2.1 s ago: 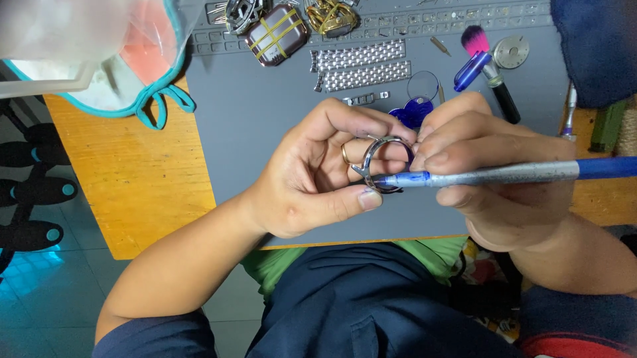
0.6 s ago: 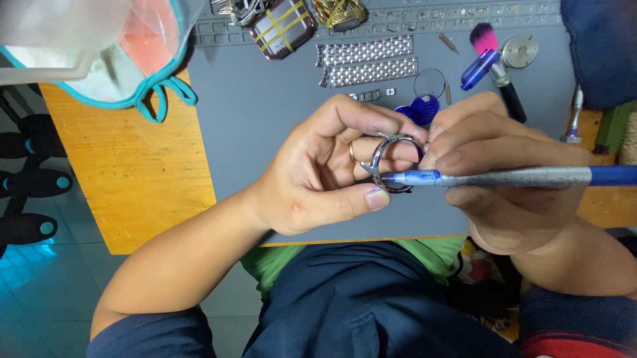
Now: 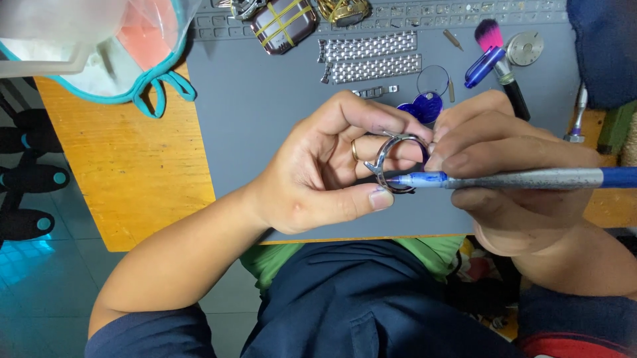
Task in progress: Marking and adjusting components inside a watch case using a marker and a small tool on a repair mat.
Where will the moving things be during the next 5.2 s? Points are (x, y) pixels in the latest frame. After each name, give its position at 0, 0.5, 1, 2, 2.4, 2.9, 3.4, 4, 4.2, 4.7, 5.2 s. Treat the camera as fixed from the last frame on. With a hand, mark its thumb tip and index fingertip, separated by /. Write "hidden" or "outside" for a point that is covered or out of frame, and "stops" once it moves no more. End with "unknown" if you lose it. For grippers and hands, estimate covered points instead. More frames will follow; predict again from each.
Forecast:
round metal watch case: (401, 163) (402, 165) (402, 166) (402, 169) (400, 163) (395, 151) (392, 139) (392, 145) (388, 142) (378, 140) (379, 138)
blue and silver marker: (527, 179) (528, 179) (527, 180) (526, 195) (504, 218) (487, 212) (485, 197) (532, 196) (528, 187) (505, 166) (480, 180)
left hand: (385, 200)/(393, 136) (386, 202)/(392, 139) (386, 200)/(392, 141) (386, 203)/(391, 144) (386, 197)/(390, 136) (386, 185)/(379, 129) (390, 172)/(377, 118) (397, 174)/(383, 121) (394, 170)/(378, 113) (383, 161)/(380, 101) (387, 163)/(370, 93)
right hand: (457, 197)/(448, 167) (456, 194)/(449, 167) (454, 198)/(448, 162) (455, 190)/(453, 165) (445, 189)/(449, 174) (438, 176)/(440, 162) (437, 160)/(437, 141) (456, 166)/(460, 148) (455, 168)/(461, 141) (433, 159)/(448, 137) (420, 158)/(430, 144)

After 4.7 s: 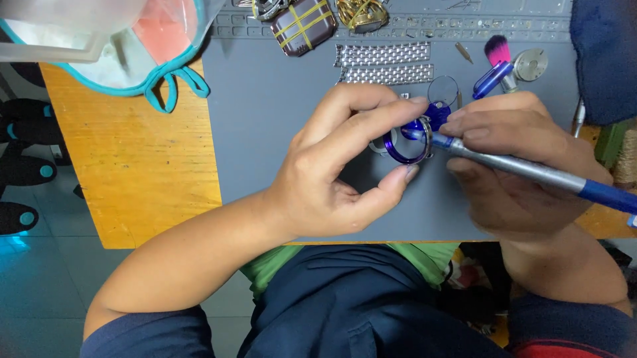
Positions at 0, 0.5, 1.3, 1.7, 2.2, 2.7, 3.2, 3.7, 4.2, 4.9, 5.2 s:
round metal watch case: (408, 140) (409, 138) (402, 135) (366, 158) (344, 140) stops
blue and silver marker: (527, 171) (499, 184) (636, 114) (548, 108) (544, 83) (538, 82) (480, 174) (577, 182) (575, 264) (569, 206) (540, 127)
blue marker cap: (493, 80) (493, 80) (493, 80) (493, 80) (493, 80) (487, 85) (401, 139) (400, 113) (420, 184) (481, 112) (522, 50)
left hand: (408, 162)/(412, 102) (411, 164)/(402, 94) (397, 162)/(415, 100) (348, 182)/(395, 123) (323, 163)/(363, 102) (387, 134)/(391, 103) (406, 147)/(411, 142) (385, 119)/(404, 109) (407, 182)/(416, 189) (395, 132)/(409, 104) (363, 99)/(363, 78)
right hand: (456, 162)/(471, 142) (442, 161)/(452, 148) (561, 90)/(577, 76) (471, 104)/(491, 78) (513, 95)/(509, 58) (518, 91)/(497, 61) (405, 167)/(433, 144) (576, 172)/(483, 130) (487, 242)/(424, 206) (496, 160)/(470, 146) (548, 121)/(494, 78)

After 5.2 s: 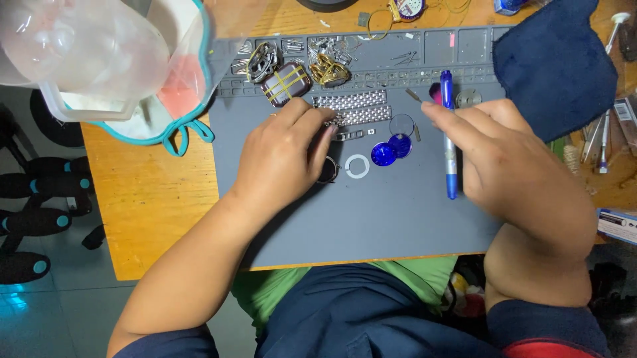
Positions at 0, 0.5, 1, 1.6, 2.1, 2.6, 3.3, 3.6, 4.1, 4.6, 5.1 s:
blue and silver marker: (450, 139) (440, 126) stops
blue marker cap: (447, 88) (430, 104) stops
silver link watch band half: (357, 115) (357, 115) (357, 116) (353, 118) (349, 118) (359, 126) (363, 145) (334, 132) (348, 133) (345, 134) (352, 146)
left hand: (331, 132)/(330, 117) (328, 131)/(323, 120) (326, 130)/(316, 121) (323, 135)/(313, 123) (310, 130)/(306, 122) (345, 143)/(341, 109) (345, 150)/(349, 145) (346, 138)/(346, 144) (341, 136)/(360, 140) (336, 136)/(356, 146) (342, 143)/(368, 151)
right hand: (475, 138)/(429, 110) (424, 141)/(416, 120) (411, 128)/(405, 105) (378, 126)/(386, 111) (380, 127)/(389, 118) (381, 121)/(381, 122) (434, 124)/(436, 102) (482, 91)/(481, 81) (415, 139)/(434, 123) (424, 122)/(435, 117) (408, 94)/(409, 96)

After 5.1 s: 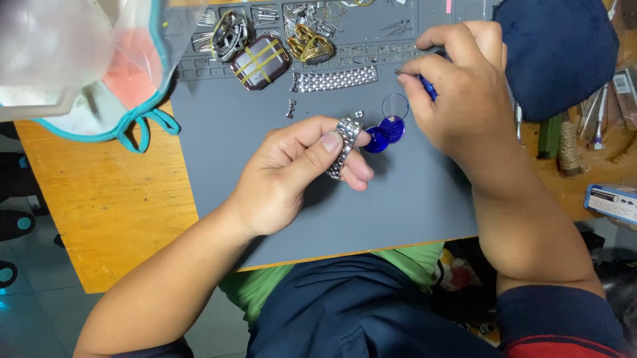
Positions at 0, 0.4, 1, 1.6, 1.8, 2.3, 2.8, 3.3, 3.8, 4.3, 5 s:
silver link watch band half: (345, 138) (337, 135) (360, 147) (361, 158) (358, 157) (362, 158) (362, 156) (358, 156) (358, 157) (356, 157) (353, 155)
small metal pin tool: (401, 73) (414, 79) (399, 159) (389, 168) (389, 174) (381, 170) (384, 166) (384, 163) (383, 164) (382, 163) (378, 160)
left hand: (336, 138)/(365, 145) (332, 137)/(340, 151) (350, 157)/(362, 157) (350, 164)/(365, 171) (347, 159)/(364, 170) (351, 159)/(368, 171) (352, 161)/(368, 170) (352, 160)/(358, 168) (354, 167)/(351, 176) (355, 169)/(351, 179) (356, 169)/(348, 164)
right hand: (404, 73)/(406, 75) (425, 80)/(419, 67) (401, 165)/(412, 164) (401, 165)/(403, 160) (399, 173)/(399, 166) (392, 179)/(390, 160) (393, 175)/(392, 158) (391, 167)/(390, 157) (392, 169)/(390, 160) (390, 165)/(384, 166) (378, 163)/(379, 172)

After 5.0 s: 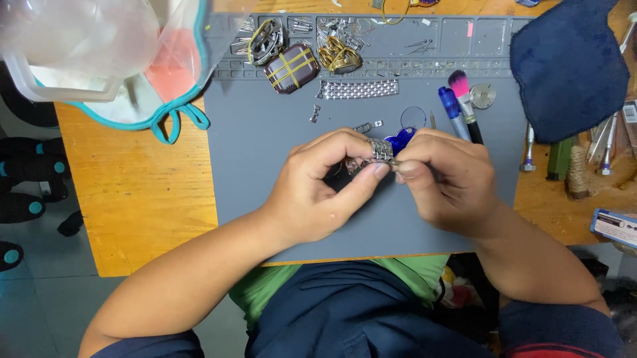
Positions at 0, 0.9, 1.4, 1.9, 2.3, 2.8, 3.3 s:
silver link watch band half: (378, 152) (369, 144) (365, 153) (372, 164) (378, 173) (374, 171) (360, 157)
small metal pin tool: (396, 163) (432, 120) stops
dark blue cloth: (569, 71) (553, 67) (562, 62) outside outside outside hidden
metal tweezers: (599, 139) (599, 139) (599, 139) (599, 139) (617, 128) (610, 116) outside
left hand: (380, 166)/(373, 160) (376, 154)/(374, 151) (377, 159)/(372, 157) (381, 171)/(382, 170) (386, 179)/(391, 173) (383, 177)/(389, 168) (373, 164)/(375, 155)
right hand: (402, 161)/(399, 171) (537, 88)/(572, 56) (565, 62)/(586, 63) outside/(636, 116) (617, 135)/(622, 135) (596, 143)/(605, 132) outside

